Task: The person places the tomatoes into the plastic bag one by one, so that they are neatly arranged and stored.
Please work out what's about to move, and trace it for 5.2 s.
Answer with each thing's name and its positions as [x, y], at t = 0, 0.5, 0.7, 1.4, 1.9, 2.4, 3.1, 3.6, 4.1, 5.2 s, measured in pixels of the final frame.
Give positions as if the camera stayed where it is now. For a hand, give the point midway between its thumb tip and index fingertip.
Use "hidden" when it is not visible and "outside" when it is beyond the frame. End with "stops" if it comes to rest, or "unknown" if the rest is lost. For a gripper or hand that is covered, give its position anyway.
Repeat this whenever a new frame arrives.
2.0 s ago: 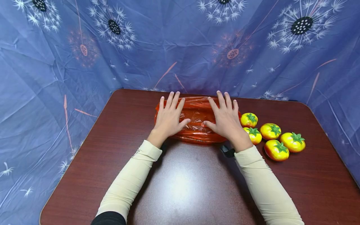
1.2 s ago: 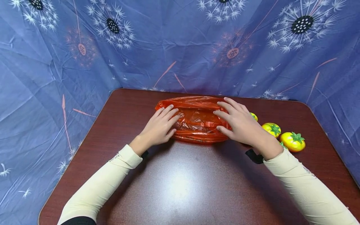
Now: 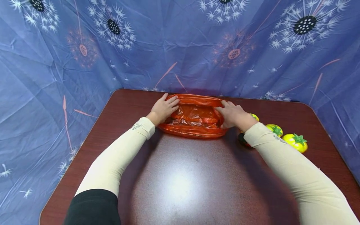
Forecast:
red plastic bag: [194, 116] [193, 120] [194, 126] [194, 132] [196, 128] [194, 132] [194, 131] [193, 130] [197, 126] [198, 127]
left hand: [176, 111] [175, 118] [173, 120] [172, 129] [175, 123] [169, 125] [171, 128] [168, 126] [169, 122] [167, 122]

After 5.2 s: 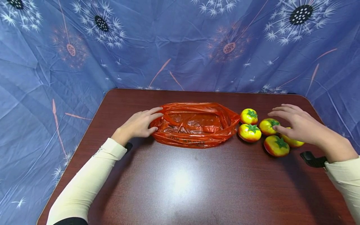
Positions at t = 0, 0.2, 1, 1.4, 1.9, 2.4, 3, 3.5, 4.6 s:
yellow-red tomato: [249, 133] [249, 133] [248, 133] [248, 135] [246, 135] [245, 136] [255, 124] [260, 117] [235, 103]
right hand: [276, 123] [275, 124] [254, 135] [251, 139] [247, 136] [246, 137] [256, 126] [261, 118] [236, 105]

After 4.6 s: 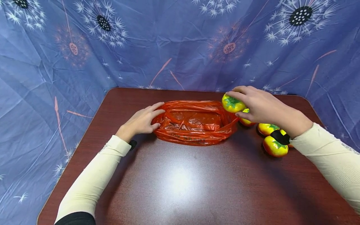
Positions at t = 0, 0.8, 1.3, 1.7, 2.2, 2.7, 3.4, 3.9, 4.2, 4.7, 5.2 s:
yellow-red tomato: [234, 103] [209, 105] [195, 108] [186, 107] [179, 113] [178, 114] stops
right hand: [236, 104] [209, 107] [195, 111] [188, 112] [180, 117] [178, 117] [177, 116] [175, 116] [177, 115] [177, 116] [179, 114]

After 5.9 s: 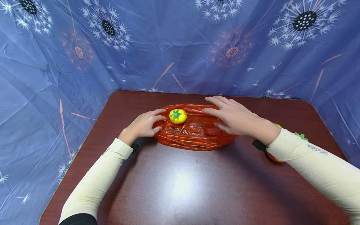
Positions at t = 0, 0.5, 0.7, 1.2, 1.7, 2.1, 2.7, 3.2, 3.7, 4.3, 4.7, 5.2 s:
yellow-red tomato: [251, 122] [251, 122] [251, 122] [251, 122] [251, 122] [249, 120] [248, 120] [248, 121] [248, 122] [251, 119] [250, 113] [251, 120]
right hand: [212, 118] [238, 115] [245, 114] [257, 115] [255, 122] [253, 118] [253, 120] [251, 120] [251, 122] [252, 118] [251, 114] [250, 123]

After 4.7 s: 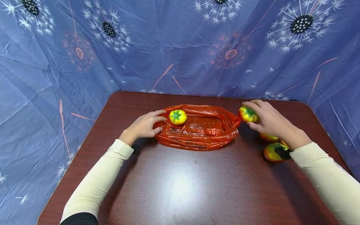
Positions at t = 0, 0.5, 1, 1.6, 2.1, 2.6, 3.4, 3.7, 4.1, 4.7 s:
yellow-red tomato: [249, 114] [249, 121] [248, 125] [244, 122] [230, 113] [206, 110] [191, 111] [194, 112] [196, 113] [195, 115]
right hand: [249, 115] [249, 123] [249, 129] [245, 126] [231, 118] [206, 116] [191, 114] [194, 114] [197, 114] [195, 117]

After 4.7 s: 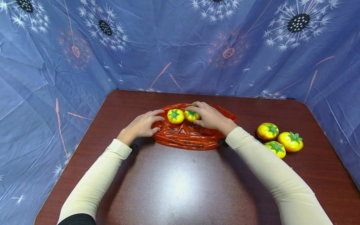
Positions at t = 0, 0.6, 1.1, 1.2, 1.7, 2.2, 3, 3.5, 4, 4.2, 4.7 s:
right hand: [193, 116] [194, 117] [192, 116] [192, 117] [193, 117] [193, 116] [221, 130] [262, 135] [278, 148] [280, 152] [277, 153]

